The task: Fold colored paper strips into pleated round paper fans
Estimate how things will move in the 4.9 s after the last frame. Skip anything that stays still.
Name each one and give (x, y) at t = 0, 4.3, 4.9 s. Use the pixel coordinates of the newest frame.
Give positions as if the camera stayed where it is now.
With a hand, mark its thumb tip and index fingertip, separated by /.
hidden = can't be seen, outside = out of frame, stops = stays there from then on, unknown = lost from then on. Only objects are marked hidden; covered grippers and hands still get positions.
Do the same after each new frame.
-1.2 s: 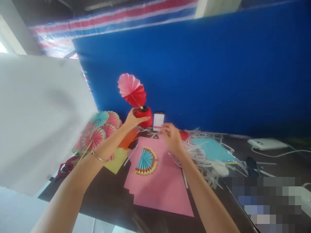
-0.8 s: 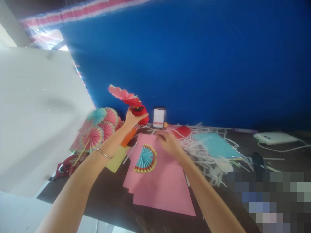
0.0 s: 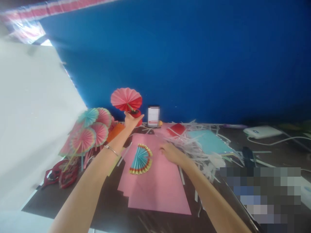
red thread spool topped with a pink paper fan: (129, 106) (140, 116) (140, 116)
left hand: (143, 115)/(130, 110) (103, 145)/(108, 142) (101, 144)/(107, 142)
right hand: (163, 150)/(162, 156) (129, 149)/(133, 165) (128, 146)/(127, 160)

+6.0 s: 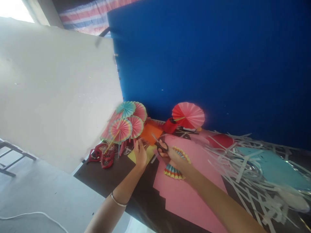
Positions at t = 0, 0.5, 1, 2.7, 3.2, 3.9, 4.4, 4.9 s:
blue pleated paper fan with red and yellow edge: (175, 166) (175, 166) (175, 166) (210, 180) (225, 186) (220, 181) (218, 183) (220, 208)
black-handled scissors: (159, 144) hidden hidden (215, 163) stops
left hand: (140, 139)/(144, 139) (139, 139)/(143, 140) (163, 150)/(167, 151) (178, 152)/(178, 156) (187, 161)/(188, 163) (177, 157)/(179, 159) (179, 157)/(179, 159) (189, 163)/(191, 170)

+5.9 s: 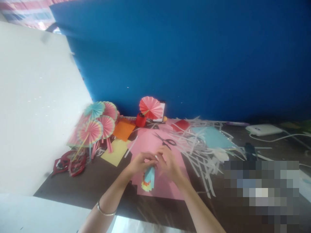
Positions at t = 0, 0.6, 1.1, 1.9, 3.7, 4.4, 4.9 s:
blue pleated paper fan with red and yellow edge: (149, 177) (141, 168) (141, 167) (151, 168) (147, 153) (157, 169) (150, 166)
left hand: (157, 161)/(159, 165) (152, 154)/(154, 156) (151, 153)/(153, 156) (152, 152)/(154, 152) (150, 150)/(149, 151) (153, 152)/(153, 147) (152, 154)/(150, 148)
right hand: (158, 153)/(155, 156) (153, 155)/(148, 153) (157, 152)/(155, 149) (152, 155)/(151, 154) (161, 146)/(159, 149) (159, 148)/(158, 151) (158, 150)/(156, 152)

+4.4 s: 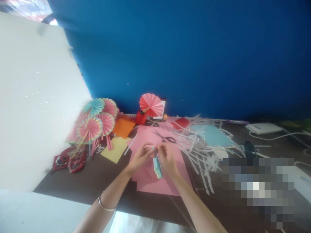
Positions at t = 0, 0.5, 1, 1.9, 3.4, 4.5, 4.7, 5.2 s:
blue pleated paper fan with red and yellow edge: (157, 166) (150, 164) (153, 166) (153, 168) (147, 160) (152, 173) stops

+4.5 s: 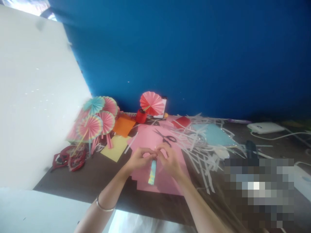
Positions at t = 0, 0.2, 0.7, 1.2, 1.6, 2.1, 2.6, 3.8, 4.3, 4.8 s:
blue pleated paper fan with red and yellow edge: (153, 172) (153, 172) (151, 171) (151, 171) (155, 166) (149, 164) (152, 166) (148, 167) (150, 168) (153, 167)
left hand: (157, 155)/(158, 159) (157, 156)/(158, 159) (156, 154)/(157, 158) (155, 152)/(156, 156) (152, 149)/(154, 150) (152, 148)/(154, 149) (153, 148)/(155, 150) stops

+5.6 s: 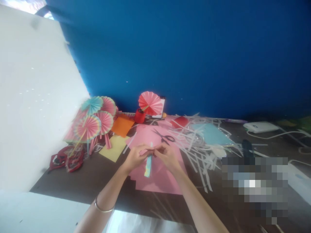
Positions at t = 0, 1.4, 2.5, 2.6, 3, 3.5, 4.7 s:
blue pleated paper fan with red and yellow edge: (148, 166) (144, 164) (146, 166) (146, 165) (146, 166) (146, 165) (141, 159)
left hand: (153, 151)/(155, 151) (150, 146)/(150, 148) (151, 147)/(152, 150) (152, 147)/(152, 151) (151, 147)/(151, 150) (151, 147)/(152, 149) (144, 142)/(144, 146)

